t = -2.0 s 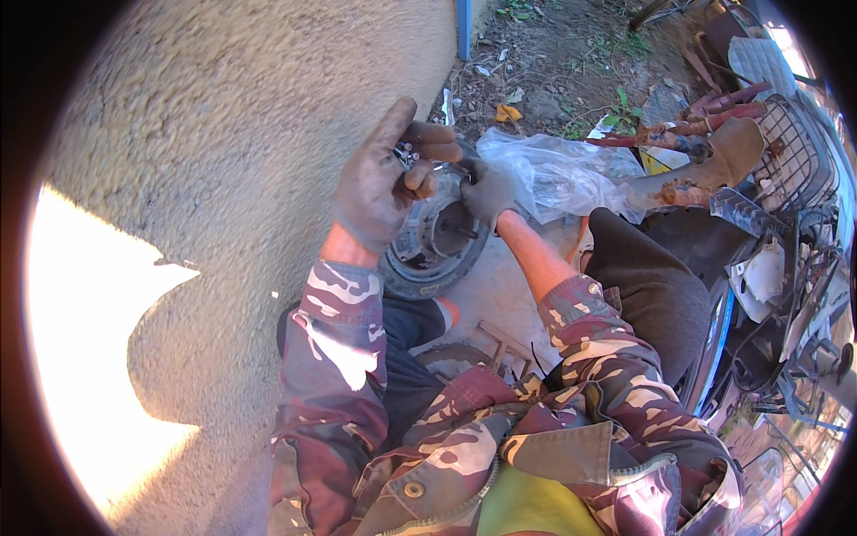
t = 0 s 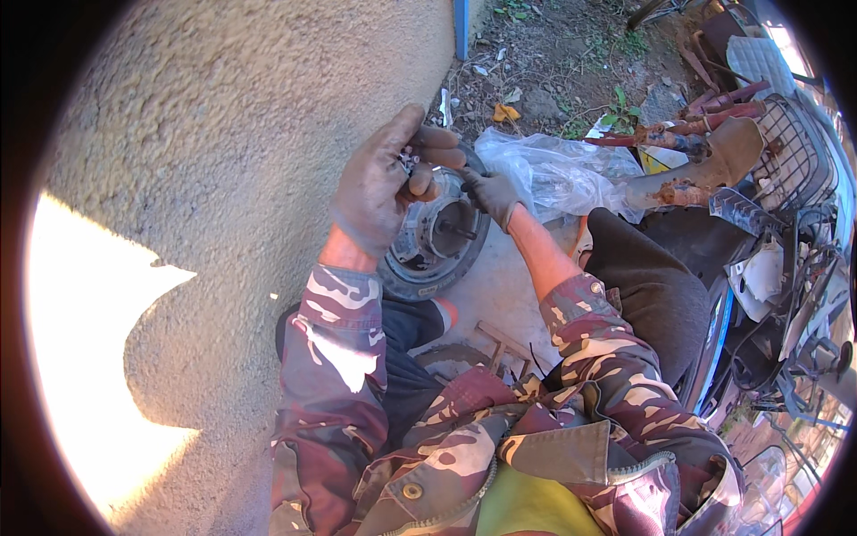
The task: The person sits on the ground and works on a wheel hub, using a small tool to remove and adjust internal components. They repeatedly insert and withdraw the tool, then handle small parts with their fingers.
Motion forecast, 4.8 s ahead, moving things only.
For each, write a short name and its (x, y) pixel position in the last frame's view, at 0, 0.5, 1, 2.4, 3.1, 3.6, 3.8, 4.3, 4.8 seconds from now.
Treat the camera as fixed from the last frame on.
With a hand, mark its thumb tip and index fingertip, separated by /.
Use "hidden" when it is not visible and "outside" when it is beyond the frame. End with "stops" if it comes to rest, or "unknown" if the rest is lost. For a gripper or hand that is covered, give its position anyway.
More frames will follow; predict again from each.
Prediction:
small thin metal tool: (465, 186) (467, 187) (464, 178) (467, 178) (473, 169) (465, 183) (470, 176) stops
left hand: (413, 140)/(431, 113) (418, 138)/(437, 116) (412, 143)/(429, 110) (414, 129)/(439, 115) (421, 131)/(440, 114) (415, 126)/(441, 119) (416, 122)/(445, 127) (412, 120)/(442, 126) (418, 126)/(441, 114)
right hand: (464, 169)/(472, 189) (464, 171)/(466, 184) (463, 179)/(467, 180) (463, 179)/(468, 173) (467, 169)/(473, 162) (461, 175)/(458, 170) (464, 175)/(466, 163) (465, 182)/(469, 173) (460, 174)/(468, 171)

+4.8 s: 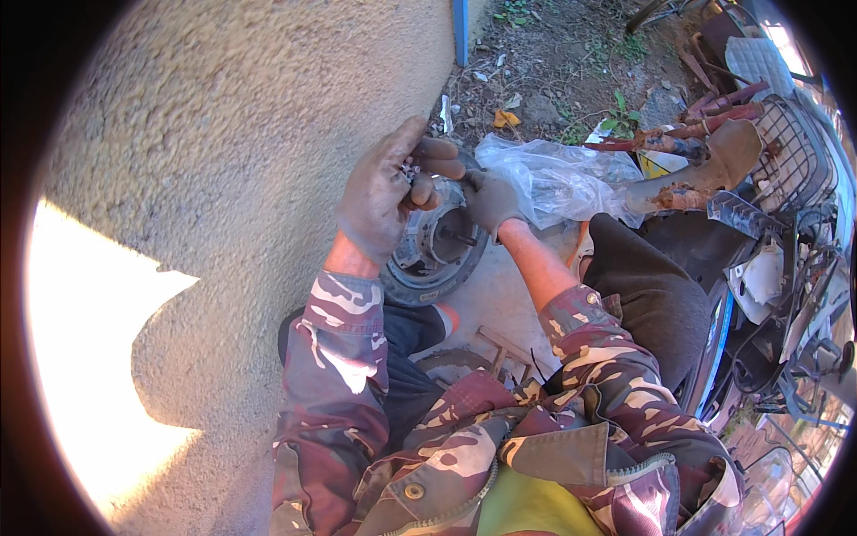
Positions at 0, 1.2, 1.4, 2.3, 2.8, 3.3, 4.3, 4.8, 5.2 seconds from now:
handful of small metal screws: (407, 172) (411, 169) (413, 168) (415, 167) (416, 166) (419, 165) (435, 164) stops
left hand: (415, 141)/(437, 128) (417, 133)/(444, 135) (419, 133)/(446, 134) (421, 135)/(446, 130) (420, 123)/(450, 142) (425, 123)/(454, 142) (442, 122)/(469, 144) (430, 126)/(455, 135) (436, 119)/(461, 136)
right hand: (459, 183)/(467, 179) (461, 175)/(460, 184) (466, 178)/(466, 173) (466, 180)/(463, 188) (477, 186)/(470, 178) (475, 185)/(466, 181) (468, 182)/(464, 180) (456, 176)/(459, 175) (455, 171)/(460, 170)

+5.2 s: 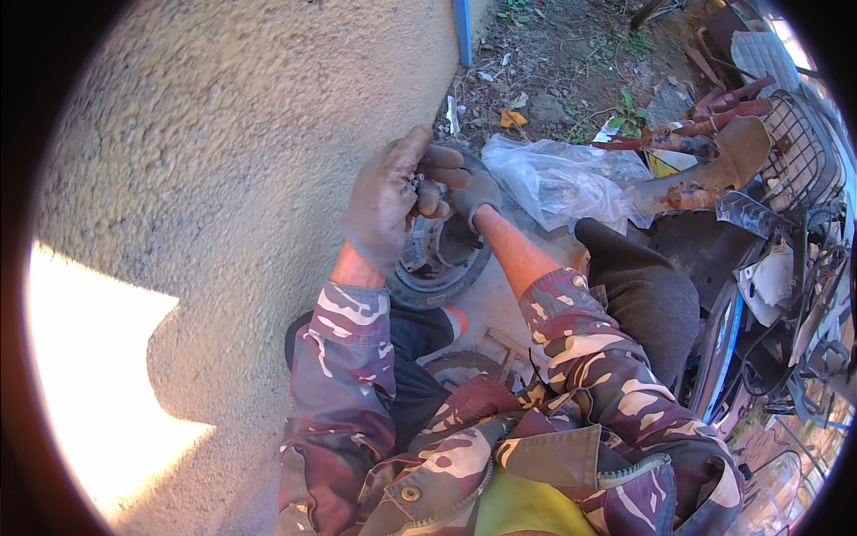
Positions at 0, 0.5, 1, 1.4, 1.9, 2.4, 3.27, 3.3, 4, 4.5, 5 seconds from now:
handful of small metal screws: (416, 181) (423, 176) (386, 199) (447, 465) hidden hidden hidden hidden hidden hidden hidden
small thin metal tool: hidden hidden hidden (510, 453) outside outside hidden hidden hidden hidden hidden
left hand: (418, 138)/(447, 152) (426, 131)/(456, 151) (388, 192)/(400, 140) (435, 476)/(479, 417) outside unknown
right hand: (452, 181)/(458, 179) (450, 179)/(461, 179) (455, 182)/(466, 186) (533, 481)/(540, 415) outside outside outside outside outside outside outside

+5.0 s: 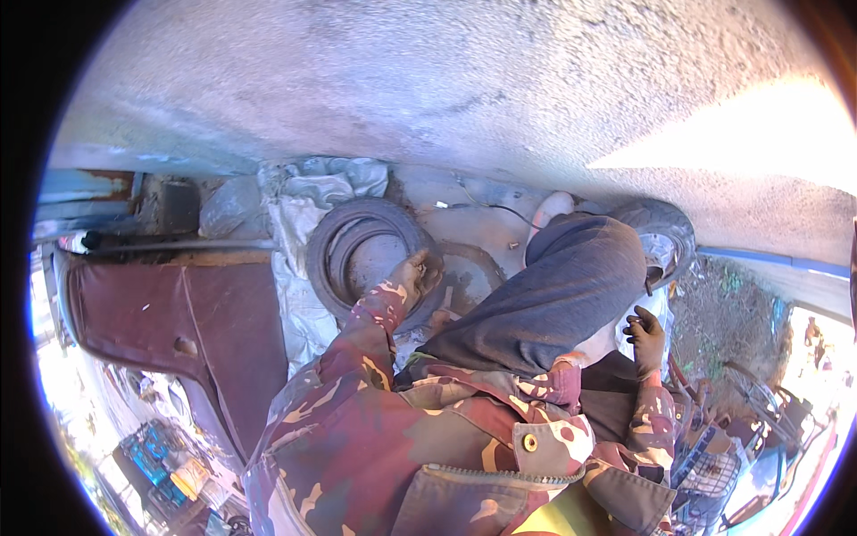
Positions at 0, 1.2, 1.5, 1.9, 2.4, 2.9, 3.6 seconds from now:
small thin metal tool: hidden (709, 270) (711, 272) (725, 284) (774, 355) (754, 326) (773, 330)
left hand: (422, 250)/(435, 259) (559, 145)/(565, 156) (558, 147)/(567, 157) (563, 141)/(572, 152) (672, 186)/(684, 199) (596, 174)/(611, 186) (672, 187)/(666, 194)
right hand: (635, 321)/(637, 308) (713, 268)/(712, 262) (714, 271)/(713, 264) (727, 283)/(725, 276) (776, 355)/(773, 347) (755, 327)/(751, 320) (774, 330)/(765, 327)

